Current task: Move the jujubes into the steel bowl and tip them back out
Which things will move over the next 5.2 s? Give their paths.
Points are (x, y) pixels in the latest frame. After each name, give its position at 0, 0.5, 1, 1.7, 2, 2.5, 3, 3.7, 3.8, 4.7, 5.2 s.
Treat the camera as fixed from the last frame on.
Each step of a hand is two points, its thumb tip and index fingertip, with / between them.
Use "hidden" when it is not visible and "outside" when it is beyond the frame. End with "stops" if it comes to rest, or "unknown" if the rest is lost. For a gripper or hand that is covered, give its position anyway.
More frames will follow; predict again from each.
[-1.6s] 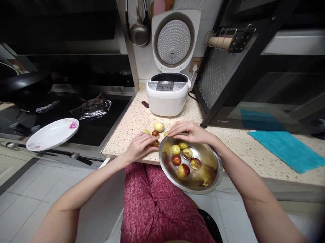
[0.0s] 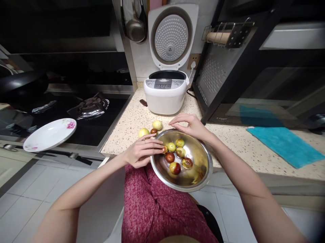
steel bowl: (181, 160) (178, 163) (174, 163) (174, 160) (174, 155) (175, 155) (175, 155) (171, 162) (170, 162) (146, 163) (149, 161)
small red and yellow jujube: (164, 149) (161, 151) (158, 153) (161, 150) hidden hidden hidden (157, 155) (157, 154) (134, 157) (136, 159)
yellow speckled jujube: hidden hidden (180, 130) (174, 129) (176, 140) (185, 150) (185, 150) (180, 152) (180, 152) (157, 150) (156, 147)
yellow-green oval jujube: hidden hidden hidden hidden hidden hidden hidden hidden hidden (165, 129) (162, 145)
small green jujube: (171, 147) (169, 149) (166, 149) (167, 147) (167, 144) (167, 144) (167, 144) (162, 150) (161, 150) (139, 150) (139, 152)
olive green jujube: (180, 143) (178, 145) (175, 145) (176, 143) (175, 143) (175, 142) (175, 141) (170, 145) (169, 145) (147, 146) (146, 146)
mottled yellow-green jujube: (180, 153) (178, 155) (175, 156) (176, 153) (176, 149) (176, 150) (175, 150) (171, 155) (171, 154) (148, 155) (149, 154)
round red-brown jujube: (169, 157) (166, 160) (164, 161) (165, 158) (166, 155) (166, 155) (166, 155) (163, 162) (163, 162) (141, 163) (144, 165)
large red and yellow jujube: (175, 168) (171, 171) (168, 173) (170, 170) (172, 165) (172, 165) (172, 165) (171, 171) (170, 171) (149, 171) (153, 169)
brown-patched yellow jujube: (187, 163) (184, 167) (180, 167) (182, 164) (182, 158) (182, 160) (181, 159) (179, 164) (179, 163) (157, 161) (159, 159)
left hand: (152, 159)/(167, 153) (154, 174)/(160, 159) (151, 180)/(155, 162) (152, 175)/(164, 154) (155, 171)/(164, 151) (155, 171)/(165, 152) (156, 167)/(160, 159) (151, 188)/(152, 169) (152, 188)/(152, 168) (130, 188)/(130, 170) (141, 192)/(136, 175)
right hand: (171, 126)/(168, 128) (171, 127)/(169, 128) (178, 133)/(174, 129) (175, 134)/(171, 127) (179, 146)/(172, 139) (185, 149)/(181, 147) (175, 130)/(173, 130) (173, 133)/(166, 131) (173, 135)/(166, 131) (166, 136)/(162, 128) (167, 149)/(160, 141)

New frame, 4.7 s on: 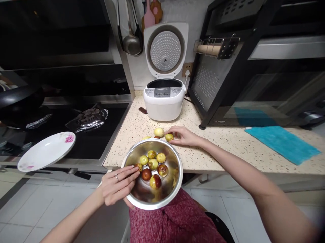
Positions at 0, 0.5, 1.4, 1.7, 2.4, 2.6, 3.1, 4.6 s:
steel bowl: (152, 173) (155, 171) (159, 170) (161, 171) (157, 185) (156, 186) (158, 185) (174, 165)
small red and yellow jujube: (139, 167) (142, 170) hidden hidden (148, 185) (147, 185) (147, 184) (160, 171)
yellow speckled jujube: (161, 158) (161, 156) (163, 156) (165, 159) (161, 167) (160, 168) (161, 167) hidden
yellow-green oval jujube: (169, 137) (170, 152) (170, 157) (173, 160) (169, 167) (169, 167) (170, 168) hidden
small dark red jujube: (156, 139) (156, 139) (156, 139) (156, 139) (156, 139) (156, 139) (164, 141) (174, 162)
small green jujube: (144, 160) (144, 162) (149, 166) (151, 171) hidden hidden hidden (161, 163)
olive green jujube: (151, 155) (151, 155) (153, 157) (155, 161) (151, 171) (151, 172) (151, 171) (165, 155)
mottled yellow-green jujube: (153, 164) (154, 164) (159, 165) (161, 167) (158, 179) (158, 179) (158, 179) hidden
round red-brown jujube: (146, 174) (150, 176) (157, 177) (160, 180) (158, 193) (158, 194) (157, 193) (170, 172)
large red and yellow jujube: (155, 182) (160, 179) (167, 182) (170, 183) (168, 196) (167, 196) (168, 198) (181, 178)
brown-patched yellow jujube: (162, 170) (165, 168) (170, 169) (172, 171) (169, 181) (168, 181) (170, 183) (186, 169)
left hand: (138, 203)/(135, 183) (150, 207)/(143, 188) (161, 209)/(155, 189) (166, 210)/(163, 188) (163, 239)/(158, 207) (162, 239)/(156, 206) (166, 237)/(161, 206) (172, 196)/(175, 183)
right hand: (169, 143)/(164, 136) (173, 157)/(165, 149) (170, 160)/(164, 159) (169, 144)/(163, 144) (167, 140)/(160, 139) (164, 143)/(154, 138) (164, 145)/(159, 144) (178, 167)/(171, 163)

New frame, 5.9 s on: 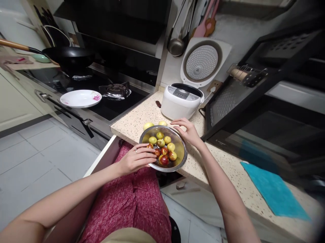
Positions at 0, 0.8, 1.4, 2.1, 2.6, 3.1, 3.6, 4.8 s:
large pale yellow jujube: (162, 124) (165, 122) (168, 138) (168, 144) (167, 144) (166, 144) (165, 144) (169, 146)
large pale green jujube: (148, 126) (148, 126) (148, 126) (148, 126) (148, 126) (147, 127) (148, 122) (155, 142)
right hand: (173, 126)/(169, 125) (164, 126)/(161, 120) (169, 144)/(162, 136) (173, 145)/(163, 137) (152, 122)/(150, 123) (147, 131)/(146, 129) (146, 127)/(141, 120) (157, 145)/(152, 141)

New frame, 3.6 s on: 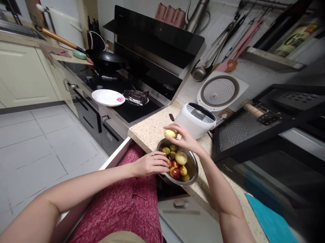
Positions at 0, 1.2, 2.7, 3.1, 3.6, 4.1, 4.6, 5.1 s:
steel bowl: (177, 161) (180, 162) (186, 159) (189, 152) (194, 147) (196, 144) (197, 144) (201, 146)
yellow-green oval jujube: hidden hidden (193, 158) (194, 152) (193, 150) (194, 148) hidden hidden
large pale yellow jujube: (181, 157) (184, 160) (186, 154) (183, 150) (183, 145) (181, 141) stops
large pale green jujube: (170, 134) (173, 154) (174, 151) (174, 148) (174, 146) stops
olive green jujube: (173, 148) hidden (181, 147) (185, 143) hidden hidden hidden hidden
large red and yellow jujube: (175, 173) (177, 173) (182, 170) (187, 163) (187, 155) (187, 153) (184, 150) hidden
brown-patched yellow jujube: (183, 170) (184, 171) (192, 167) (195, 160) (194, 155) hidden hidden hidden
left hand: (166, 174)/(170, 171) (162, 171)/(170, 169) (182, 162)/(187, 140) (183, 159)/(188, 140) (182, 160)/(188, 141) (182, 157)/(187, 138) stops
right hand: (167, 137)/(163, 130) (175, 157)/(171, 151) (198, 158)/(204, 163) (203, 147)/(212, 153) (205, 142)/(215, 145) (205, 138)/(214, 139) (205, 137)/(215, 137) (207, 136)/(217, 137)

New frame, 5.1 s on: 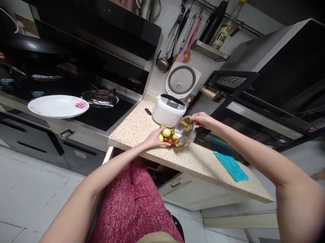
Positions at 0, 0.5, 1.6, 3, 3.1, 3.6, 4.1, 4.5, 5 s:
steel bowl: (184, 132) (189, 133) (191, 156) (189, 156) (189, 156) (190, 158) (191, 160) stops
large pale green jujube: (161, 137) (161, 138) (159, 138) (152, 137) stops
olive green jujube: hidden (155, 117) (155, 117) (158, 112) (168, 117) (185, 144) (184, 152) (190, 151) (190, 151)
left hand: (170, 146)/(168, 128) (169, 147)/(168, 127) (168, 148)/(166, 129) (165, 145)/(169, 134) (168, 153)/(173, 141) (171, 162)/(171, 156) (170, 166)/(176, 157) stops
right hand: (185, 122)/(193, 121) (193, 125)/(200, 123) (199, 156)/(201, 156) (153, 116)/(151, 114) (162, 121)/(159, 118) (179, 152)/(175, 146) (179, 158)/(176, 157) (188, 134)/(186, 135) (179, 140)/(177, 137)

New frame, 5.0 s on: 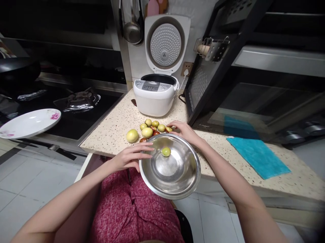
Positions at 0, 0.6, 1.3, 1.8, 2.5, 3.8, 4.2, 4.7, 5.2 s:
olive green jujube: (166, 152) (164, 153) (171, 154) stops
brown-patched yellow jujube: (169, 129) (168, 134) (163, 156) stops
round yellow-green jujube: (161, 128) (161, 128) (161, 128) (161, 128) (166, 129) (164, 147) stops
left hand: (140, 172)/(153, 158) (141, 171)/(153, 158) (141, 171)/(153, 157) (141, 171)/(154, 157) (141, 171)/(153, 157) (141, 170)/(153, 156) (141, 170)/(154, 156) (139, 146)/(145, 133) (143, 150)/(151, 140)
right hand: (168, 132)/(166, 128) (170, 139)/(165, 132) (166, 159)/(157, 157) (168, 131)/(163, 130) (172, 124)/(166, 124) (165, 150)/(160, 147) (166, 150)/(158, 148) (164, 149)/(160, 145) (166, 140)/(156, 138)

